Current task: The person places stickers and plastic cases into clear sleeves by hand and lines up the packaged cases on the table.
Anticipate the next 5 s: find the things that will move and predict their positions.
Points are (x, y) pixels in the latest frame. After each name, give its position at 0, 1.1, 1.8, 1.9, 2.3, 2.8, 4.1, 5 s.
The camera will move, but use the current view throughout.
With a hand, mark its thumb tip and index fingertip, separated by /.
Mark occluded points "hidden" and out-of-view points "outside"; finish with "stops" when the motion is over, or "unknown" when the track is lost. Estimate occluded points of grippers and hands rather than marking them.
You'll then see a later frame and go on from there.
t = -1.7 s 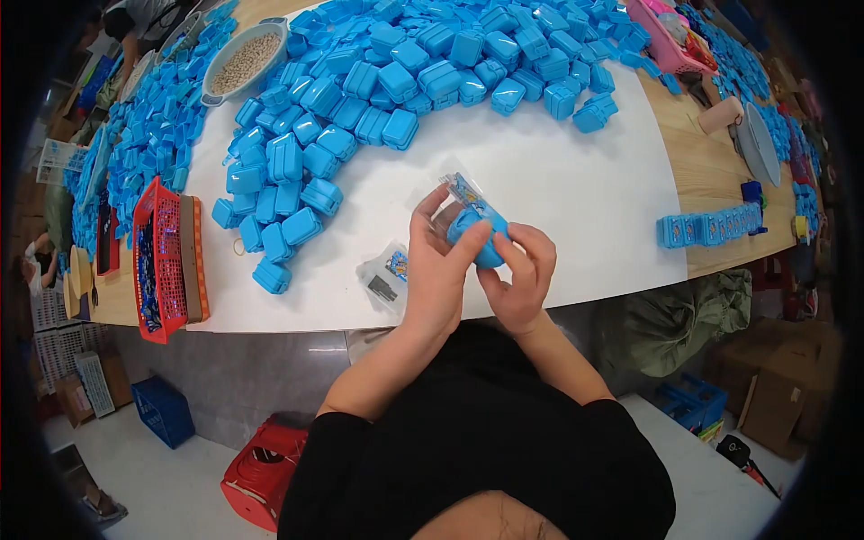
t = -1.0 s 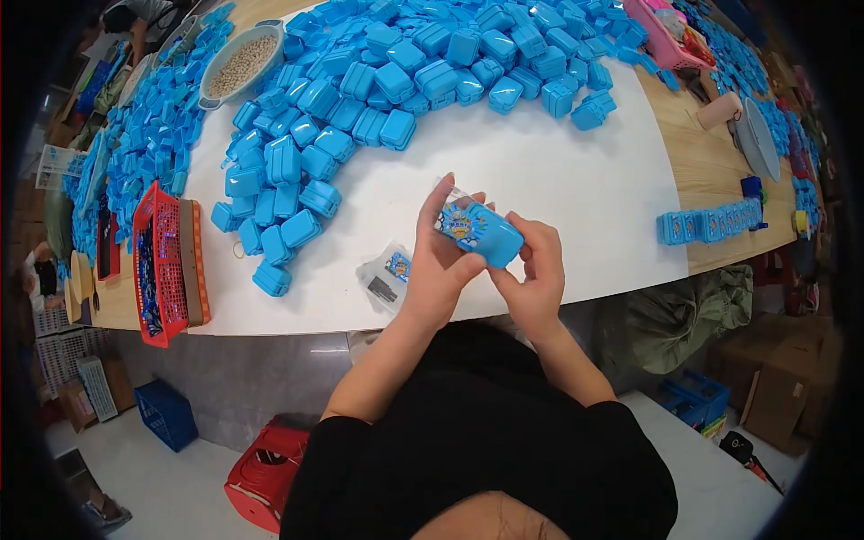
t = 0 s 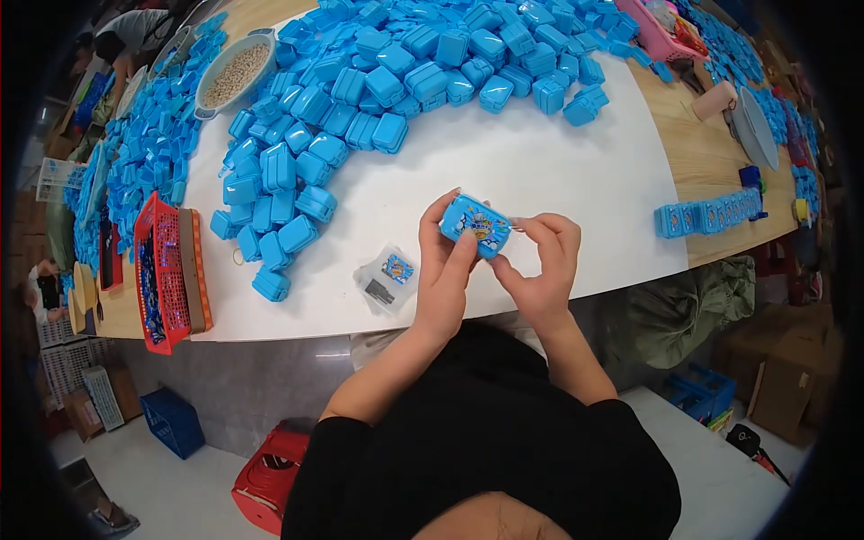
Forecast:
blue plastic case: (475, 225) (477, 232) (664, 223) stops
clear sleeve with cartoon sticker: (477, 227) (477, 234) (665, 223) stops
blue plastic case: hidden hidden hidden hidden hidden hidden (453, 225) (479, 238)
clear sleeve with cartoon sticker: (389, 277) (389, 277) (389, 277) (389, 277) (387, 278) (348, 229) (429, 233) (431, 230)
left hand: (466, 233)/(453, 196) (493, 223)/(495, 199) (454, 256)/(463, 246) (355, 250)/(365, 240) (310, 276)/(315, 266) (350, 247)/(354, 239) (401, 243)/(407, 223) (435, 254)/(435, 211)
right hand: (494, 254)/(512, 223) (518, 265)/(535, 226) (660, 239)/(673, 229) (524, 253)/(526, 244) (400, 285)/(395, 273) (383, 238)/(367, 208) (473, 246)/(451, 206) (492, 261)/(470, 214)

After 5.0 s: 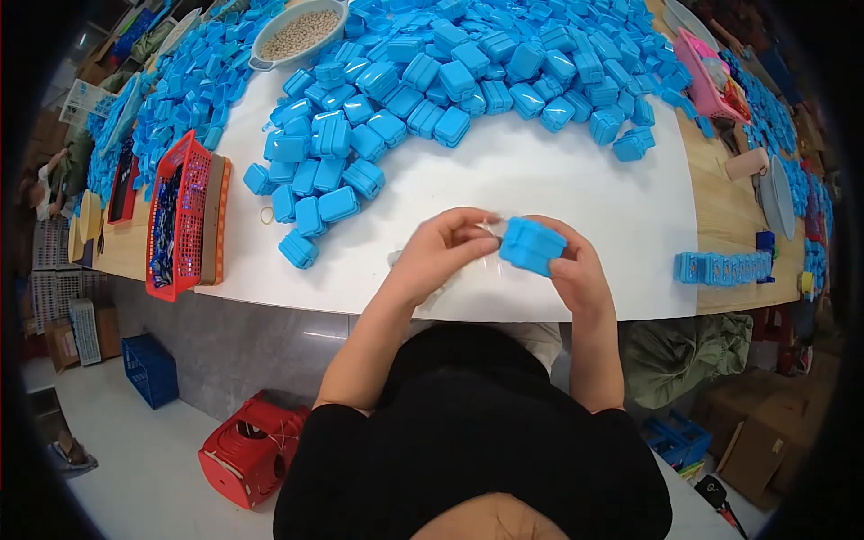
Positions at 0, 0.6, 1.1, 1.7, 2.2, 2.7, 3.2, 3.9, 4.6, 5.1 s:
blue plastic case: (532, 246) (542, 242) (515, 246) (524, 255) (512, 246) (516, 245) (528, 246) (688, 260) (689, 268) (689, 268)
clear sleeve with cartoon sticker: (491, 228) (514, 243) (486, 192) (516, 218) (497, 220) (501, 228) (528, 245) (689, 261) (690, 269) (690, 269)
left hand: (491, 253)/(497, 212) (495, 232)/(501, 220) (479, 203)/(477, 199) (519, 256)/(509, 208) (533, 271)/(510, 195) (523, 260)/(495, 191) (536, 275)/(535, 208) (555, 276)/(552, 242) (535, 287)/(543, 269) (349, 239)/(351, 227)
right hand: (542, 269)/(526, 222) (566, 258)/(540, 212) (522, 278)/(533, 231) (528, 268)/(551, 249) (521, 275)/(549, 233) (525, 276)/(545, 236) (543, 276)/(552, 231) (681, 277)/(704, 268) (676, 284)/(698, 278) (428, 285)/(427, 274)

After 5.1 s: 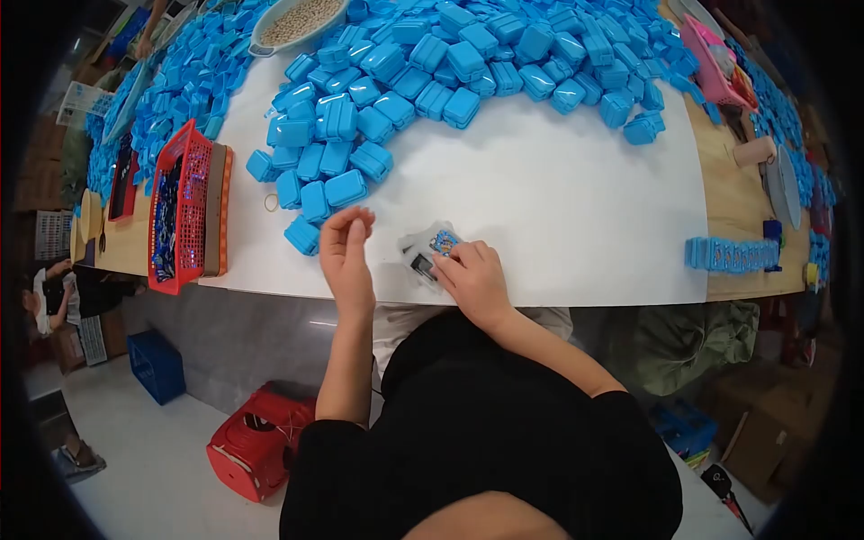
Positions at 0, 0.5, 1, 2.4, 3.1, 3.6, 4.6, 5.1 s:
clear sleeve with cartoon sticker: (436, 250) (460, 237) (492, 244) (500, 238) (482, 223) (462, 198) (408, 225) (494, 229)
bunch of blue plastic cases: (603, 73) (603, 73) (596, 80) (541, 167) (554, 169) (556, 158) (562, 153) (562, 153)
left hand: (358, 223)/(360, 211) (422, 240)/(426, 227) (483, 224)/(489, 224) (497, 225)/(501, 220) (471, 200)/(470, 198) (439, 201)/(437, 198) (388, 229)/(387, 216) (303, 413)/(365, 398)
right hand: (439, 270)/(439, 259) (464, 253)/(466, 235) (666, 87)/(668, 81) (622, 99)/(620, 86) (600, 77)/(608, 81) (538, 178)/(544, 146) (467, 240)/(461, 227) (493, 242)/(490, 247)

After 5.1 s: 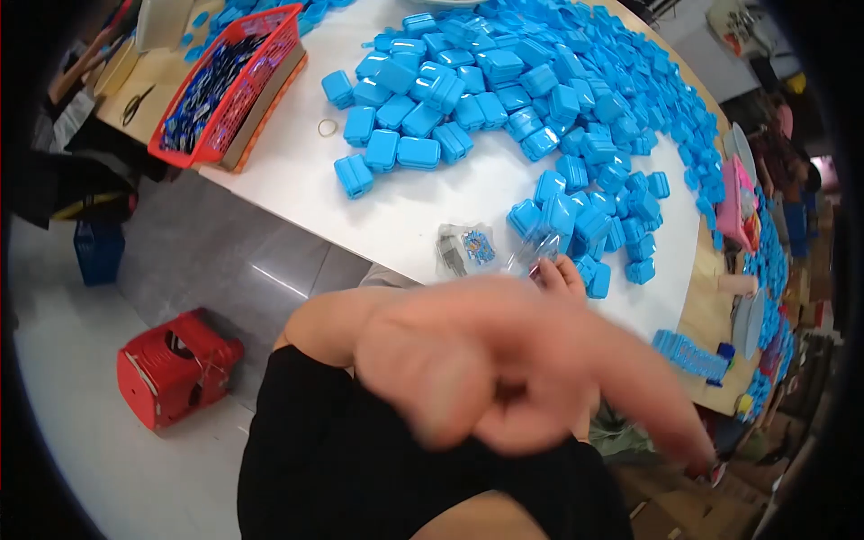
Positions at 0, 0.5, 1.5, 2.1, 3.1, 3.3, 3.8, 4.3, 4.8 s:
blue plastic case: hidden hidden (615, 234) (595, 249) (611, 258) (616, 259) (626, 260) (652, 290) (732, 384)
clear sleeve with cartoon sticker: (535, 254) (529, 264) (540, 181) (587, 208) (602, 232) (608, 244) (624, 258) (652, 292) (732, 385)
left hand: (500, 355)/(560, 349) (228, 522)/outside (516, 173)/(517, 174) (570, 240)/(560, 192) (587, 264)/(567, 181) (588, 271)/(580, 188) (601, 286)/(610, 225) (602, 287)/(604, 237) (510, 232)/(520, 213)
right hand: (541, 263)/(536, 267) (538, 279)/(534, 286) (590, 257)/(625, 234) (557, 276)/(592, 250) (568, 280)/(605, 259) (569, 288)/(611, 258) (589, 293)/(615, 259) (605, 306)/(643, 283) (726, 389)/(735, 394)

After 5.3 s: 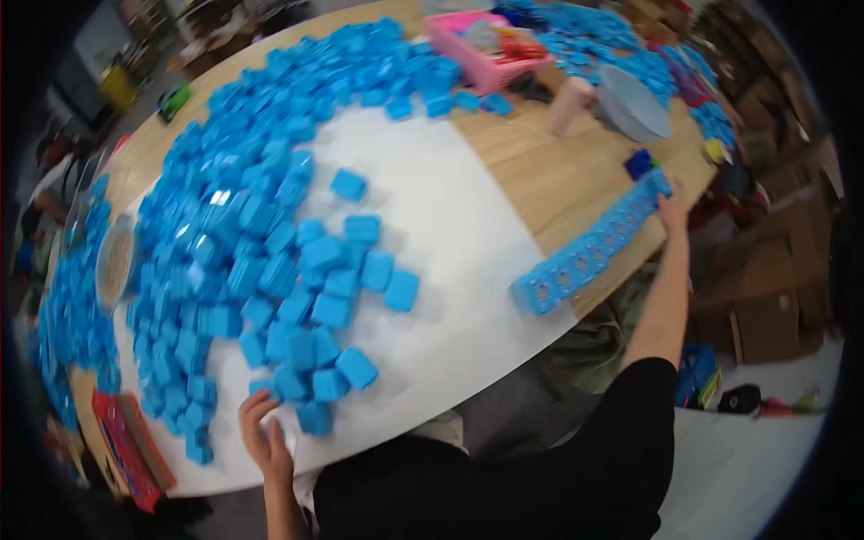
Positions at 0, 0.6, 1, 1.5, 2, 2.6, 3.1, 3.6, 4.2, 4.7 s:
blue plastic case: (265, 387) (265, 387) (265, 387) (265, 387) (259, 445) (261, 440) (263, 435) (260, 428) (270, 427) (265, 422)
clear sleeve with cartoon sticker: (272, 436) (272, 436) (271, 433) (250, 426) (224, 413) (214, 425) (229, 424) (238, 429) (261, 430) (262, 427)
right hand: (661, 195)/(675, 177) (360, 402)/(337, 388) (275, 452)/(262, 446) (242, 446)/(228, 425) (254, 462)/(223, 445) (262, 460)/(235, 445) (261, 452)/(238, 446) (270, 453)/(248, 421) (292, 452)/(256, 423) (288, 442)/(271, 424)

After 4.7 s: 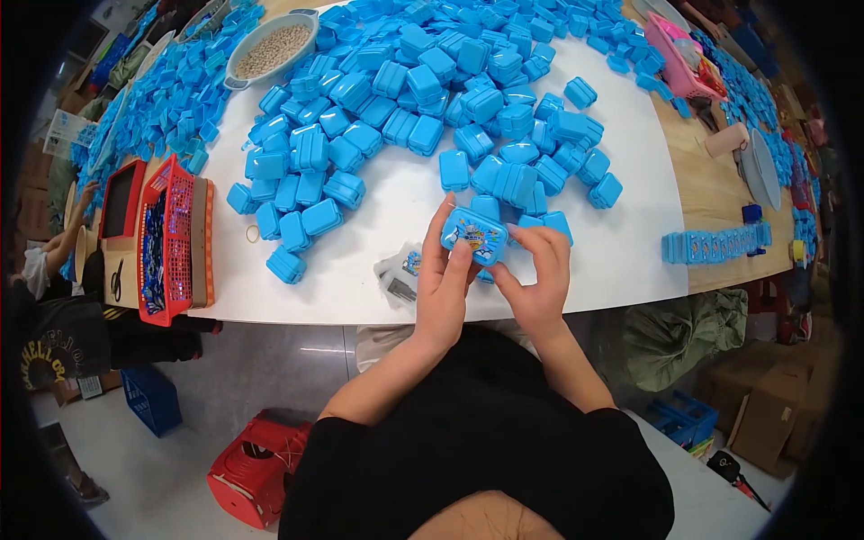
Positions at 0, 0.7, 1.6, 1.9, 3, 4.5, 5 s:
blue plastic case: (474, 236) (551, 243) (763, 239) (762, 231) hidden hidden hidden
clear sleeve with cartoon sticker: (474, 238) (553, 243) (763, 239) (762, 231) hidden hidden hidden
left hand: (463, 243)/(450, 203) (546, 248)/(536, 215) (398, 232)/(394, 214) (397, 241)/(394, 226) (348, 283)/(350, 272) unknown
right hand: (497, 265)/(513, 231) (554, 286)/(583, 240) (758, 247)/(767, 243) (758, 237)/(770, 236) (411, 295)/(405, 279) unknown

